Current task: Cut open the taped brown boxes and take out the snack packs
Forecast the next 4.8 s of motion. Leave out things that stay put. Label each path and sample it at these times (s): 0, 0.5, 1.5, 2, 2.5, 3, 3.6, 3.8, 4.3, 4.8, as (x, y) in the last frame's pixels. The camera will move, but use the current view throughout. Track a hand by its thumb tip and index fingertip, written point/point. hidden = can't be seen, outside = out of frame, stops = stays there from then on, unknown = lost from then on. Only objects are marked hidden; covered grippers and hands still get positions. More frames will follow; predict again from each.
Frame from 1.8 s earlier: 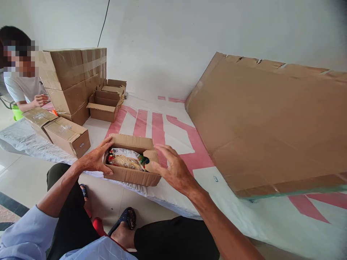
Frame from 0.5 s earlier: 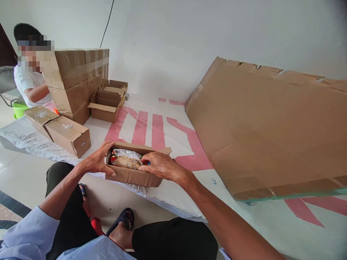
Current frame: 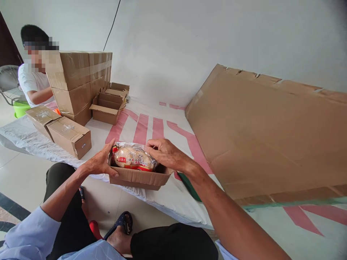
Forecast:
brown cardboard box: (138, 173) (144, 171) (144, 171) (144, 171) (144, 171) (144, 171) (144, 171) (144, 171) (144, 171) (146, 168)
red and clear rice cracker pack: (134, 157) (149, 136) (137, 124) (131, 121) (134, 123) (135, 124) (136, 118) (137, 113) (142, 112) (157, 118)
left hand: (118, 177)/(119, 141) (120, 163)/(116, 129) (124, 136)/(123, 133) (120, 133)/(119, 130) (121, 137)/(120, 132) (122, 138)/(121, 131) (122, 128)/(119, 125) (125, 123)/(121, 121) (134, 125)/(130, 122) (140, 184)/(140, 170)
right hand: (144, 148)/(153, 155) (158, 117)/(171, 125) (152, 112)/(147, 115) (144, 126)/(136, 127) (145, 128)/(139, 128) (146, 128)/(140, 129) (149, 123)/(140, 124) (145, 124)/(140, 123) (148, 126)/(149, 126) (163, 129)/(164, 128)

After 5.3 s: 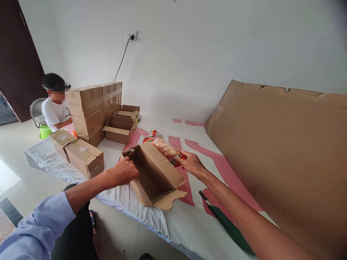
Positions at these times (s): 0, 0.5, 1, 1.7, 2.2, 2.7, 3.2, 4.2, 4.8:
brown cardboard box: (152, 176) (122, 148) (114, 144) (117, 141) (120, 136) (124, 130) (124, 129) (121, 135) (121, 135)
red and clear rice cracker pack: (164, 148) (145, 141) (131, 135) (137, 131) stops
brown cardboard box: (85, 157) (85, 157) (85, 157) (85, 157) (85, 157) (85, 157) (85, 157) (88, 159) (119, 174)
left hand: (130, 176)/(131, 181) (106, 153)/(107, 155) (98, 146)/(102, 148) (111, 148)/(110, 144) (115, 141)/(113, 138) (120, 135)/(119, 133) (120, 135)/(120, 129) (86, 149)/(86, 147) (103, 160)/(103, 154)
right hand: (171, 157)/(170, 155) (138, 145)/(136, 145) (127, 136)/(126, 133) (165, 179)/(162, 174) (176, 193)/(172, 192) (177, 194)/(172, 191) (177, 193)/(171, 191) (175, 198)/(172, 197) (176, 199)/(173, 198)

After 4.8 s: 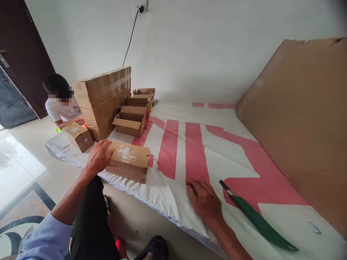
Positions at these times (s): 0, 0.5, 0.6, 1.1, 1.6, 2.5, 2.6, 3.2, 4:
brown cardboard box: (127, 161) (133, 165) (138, 167) (146, 169) (148, 169) (152, 172) (153, 172) (152, 171) (147, 163)
green-handled knife: (256, 217) (256, 217) (256, 217) (256, 217) (256, 217) (256, 217) (256, 217) (256, 217) (255, 178)
left hand: (111, 149)/(112, 143) (112, 154)/(114, 152) (115, 156)/(116, 154) (119, 161)/(121, 155) (122, 161)/(122, 156) (125, 163)/(124, 160) (126, 162)/(124, 161) (126, 164)/(133, 158) (132, 157)/(135, 151)
right hand: (190, 186)/(186, 185) (189, 186)/(186, 185) (189, 187)/(186, 186) (176, 180)/(172, 171) (173, 180)/(166, 172) (175, 180)/(168, 175) (176, 180)/(169, 176) (180, 181)/(174, 176) (254, 185)/(248, 190)

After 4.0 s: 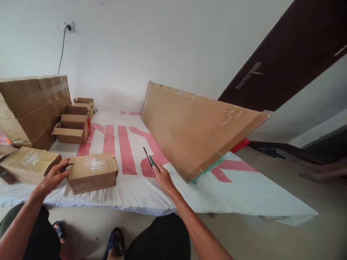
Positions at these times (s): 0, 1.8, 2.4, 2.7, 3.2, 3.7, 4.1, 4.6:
brown cardboard box: (93, 172) (99, 179) (102, 179) (106, 180) (106, 178) (107, 178) (108, 175) (105, 172)
green-handled knife: (151, 160) (81, 171) (105, 165) (111, 165) (124, 164) (126, 161) (115, 161) (151, 168)
left hand: (76, 172)/(79, 164) (78, 179)/(85, 168) (81, 180)/(89, 168) (83, 180)/(91, 168) (84, 180)/(92, 168) (86, 180)/(94, 169) (85, 181)/(92, 160) (85, 174)/(88, 159)
right hand: (151, 165)/(151, 169) (98, 162)/(102, 166) (115, 160)/(115, 166) (118, 162)/(120, 168) (129, 163)/(127, 166) (130, 159)/(130, 162) (120, 159)/(119, 163) (155, 173)/(153, 166)

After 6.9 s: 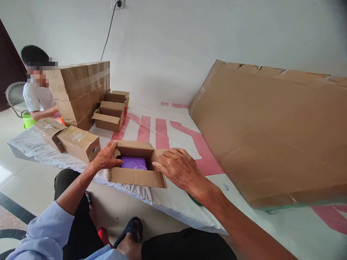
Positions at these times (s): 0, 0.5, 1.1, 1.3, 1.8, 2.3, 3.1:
right hand: (153, 162)/(159, 168) (147, 162)/(147, 165) (136, 167)/(139, 161) (135, 166)/(138, 157) (131, 169)/(137, 162) unknown

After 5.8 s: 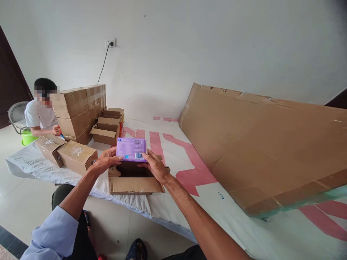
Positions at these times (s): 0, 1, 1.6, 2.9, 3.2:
brown cardboard box: (136, 178) (136, 178) (137, 172) (109, 147) (103, 143)
purple pack: (131, 149) (131, 150) (163, 138) (124, 141) (118, 142)
left hand: (125, 159)/(127, 150) (124, 160)/(128, 151) (131, 193)/(132, 186) (91, 151)/(93, 154) (89, 146)/(91, 148)

